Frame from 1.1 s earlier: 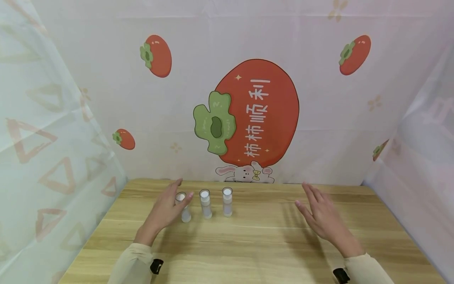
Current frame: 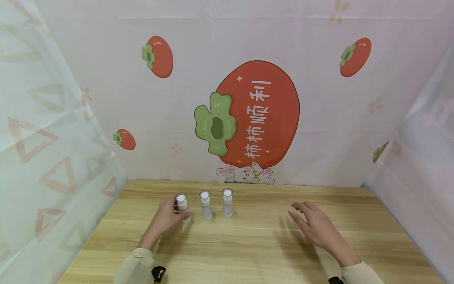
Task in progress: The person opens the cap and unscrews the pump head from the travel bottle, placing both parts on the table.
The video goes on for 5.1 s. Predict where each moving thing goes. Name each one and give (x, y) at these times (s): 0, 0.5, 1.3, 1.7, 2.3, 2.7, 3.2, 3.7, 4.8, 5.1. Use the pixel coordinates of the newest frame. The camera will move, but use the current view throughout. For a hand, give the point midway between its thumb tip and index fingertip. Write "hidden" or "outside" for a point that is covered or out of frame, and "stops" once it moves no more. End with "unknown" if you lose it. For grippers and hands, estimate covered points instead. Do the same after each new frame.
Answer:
clear travel bottle: (185, 215) (185, 211) (204, 204) (220, 211) (235, 218) (241, 220) stops
white pump head: (182, 202) (183, 196) (211, 191) (231, 202) (251, 214) (257, 217) (260, 218) stops
clear plastic cap: (182, 199) (183, 193) (213, 188) (234, 200) (255, 213) (261, 216) (264, 217) (267, 217) (272, 217) (277, 215)
left hand: (182, 208) (183, 204) (208, 200) (225, 211) (242, 221) (247, 224) (250, 225) (252, 222) stops
right hand: (288, 209) (284, 211) (272, 213) (264, 215) (255, 216) (251, 221) (255, 219) (258, 217) (261, 217) (266, 215)

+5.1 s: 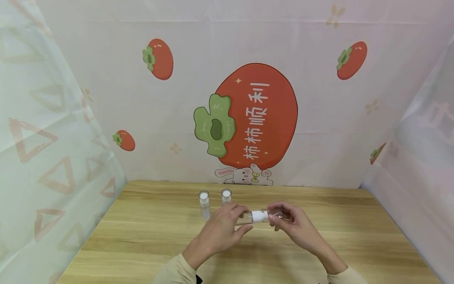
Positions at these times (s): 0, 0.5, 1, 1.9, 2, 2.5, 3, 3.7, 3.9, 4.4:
clear plastic cap: (275, 215) (290, 212) (306, 206) (333, 209) (335, 209) (340, 211) (341, 212) stops
right hand: (265, 215) (280, 211) (296, 205) (324, 208) (327, 209) (333, 210) (335, 212) (334, 211) (333, 207) (327, 202)

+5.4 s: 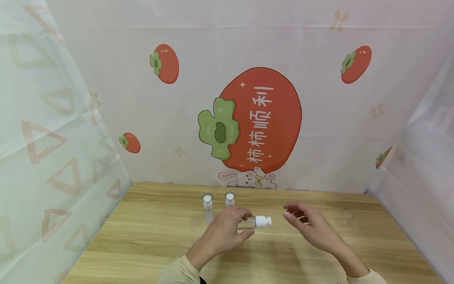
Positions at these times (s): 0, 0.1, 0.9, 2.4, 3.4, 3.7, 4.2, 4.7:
left hand: (250, 226) (251, 227) (254, 227) (256, 226) stops
right hand: (281, 212) (275, 215) (262, 224) stops

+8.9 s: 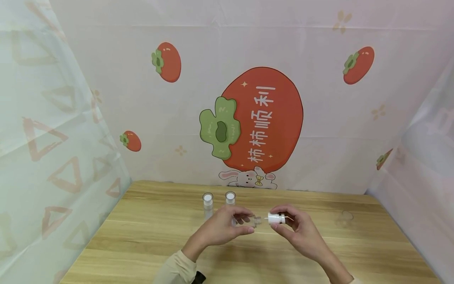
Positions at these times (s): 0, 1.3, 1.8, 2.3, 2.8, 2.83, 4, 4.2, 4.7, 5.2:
clear travel bottle: (245, 221) (234, 219) (230, 217) (229, 217) (229, 216) (229, 216) (213, 207) (204, 201) (190, 194) (186, 196)
white pump head: (276, 219) (302, 212) (307, 211) (312, 211) stops
left hand: (251, 225) (240, 223) (235, 221) (234, 219) (234, 219) (234, 219) (220, 207) (211, 201) (195, 193) (190, 193)
right hand: (268, 222) (296, 212) (301, 212) (307, 212) (309, 215) (309, 215) (311, 208) (310, 207) (307, 205) (299, 209)

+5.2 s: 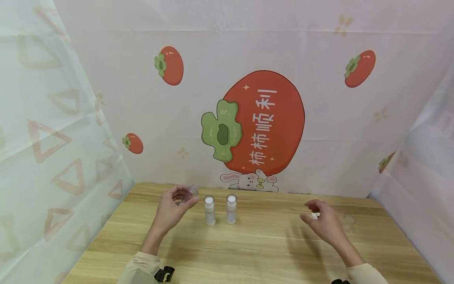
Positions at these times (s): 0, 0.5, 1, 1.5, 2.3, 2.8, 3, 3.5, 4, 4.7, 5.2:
clear travel bottle: (187, 198) (186, 204) (184, 208) (183, 210) (183, 212) (182, 212) (182, 212) (182, 213) (182, 213) (183, 213) hidden
left hand: (191, 195) (188, 201) (185, 203) (181, 205) (180, 207) (180, 208) (180, 209) (179, 210) (178, 211) (184, 197) (197, 200)
right hand: (300, 212) (293, 217) (289, 222) (287, 226) (286, 231) (284, 238) stops

